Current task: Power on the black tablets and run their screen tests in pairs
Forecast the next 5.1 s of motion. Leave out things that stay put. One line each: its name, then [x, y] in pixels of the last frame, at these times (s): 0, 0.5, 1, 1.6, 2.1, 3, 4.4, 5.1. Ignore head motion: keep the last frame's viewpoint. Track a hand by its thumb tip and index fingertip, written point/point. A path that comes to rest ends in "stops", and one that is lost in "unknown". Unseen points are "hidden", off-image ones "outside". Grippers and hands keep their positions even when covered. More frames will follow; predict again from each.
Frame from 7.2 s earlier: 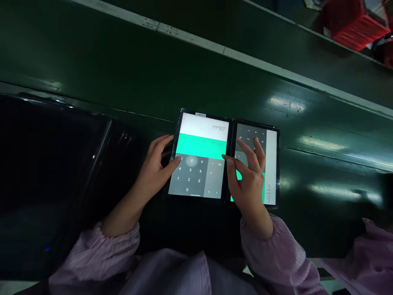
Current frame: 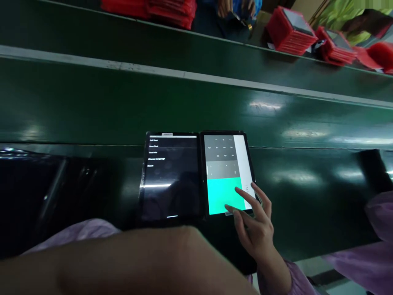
right hand: [236, 210]/[224, 209] [260, 201]/[245, 199] [273, 199]/[256, 197] [258, 182]/[254, 169] [175, 187]/[169, 178] [185, 175]/[181, 171] [182, 158]/[179, 147] [184, 167]/[178, 159]

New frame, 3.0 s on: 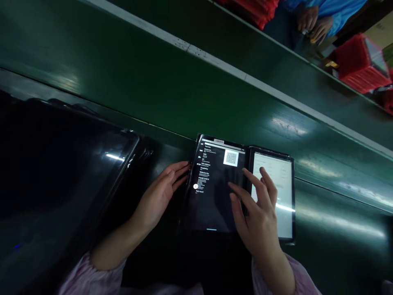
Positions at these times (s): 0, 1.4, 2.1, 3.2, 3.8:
black tablet: [215, 186] [215, 186] [215, 186] [238, 225] [363, 243]
left hand: [178, 164]/[186, 163] [183, 167]/[188, 165] [183, 168]/[188, 164] [215, 221]/[186, 182] [256, 203]/[242, 178]
right hand: [231, 193]/[225, 185] [230, 171]/[227, 157] [230, 182]/[221, 169] [298, 266]/[282, 213] outside/[391, 240]

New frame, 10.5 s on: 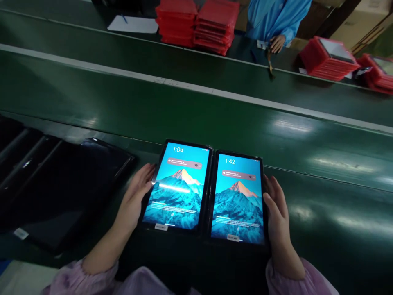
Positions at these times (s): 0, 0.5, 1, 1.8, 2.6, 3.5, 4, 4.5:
left hand: [153, 177]/[151, 161] [165, 158]/[160, 144] [157, 183]/[154, 168] [168, 208]/[155, 171] [168, 214]/[154, 175] [167, 193]/[148, 163] [180, 194]/[158, 159] [160, 176]/[150, 154]
right hand: [263, 189]/[267, 174] [260, 205]/[248, 200] [264, 208]/[252, 201] [251, 241]/[236, 240] [252, 233]/[237, 232] stops

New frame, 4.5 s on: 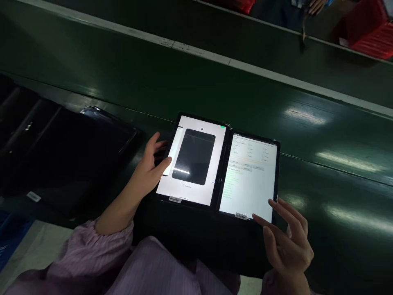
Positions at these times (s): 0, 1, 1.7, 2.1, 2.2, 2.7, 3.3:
left hand: [169, 154]/[158, 130] [169, 158]/[162, 136] [168, 156]/[162, 136] [176, 188]/[160, 148] [177, 178]/[158, 143] [167, 175]/[157, 145] [165, 175]/[160, 148]
right hand: [266, 218]/[251, 217] [261, 220]/[248, 219] [258, 219]/[245, 218] [259, 209]/[247, 203] [258, 213]/[245, 208] [259, 219]/[245, 218] [252, 216]/[240, 212]

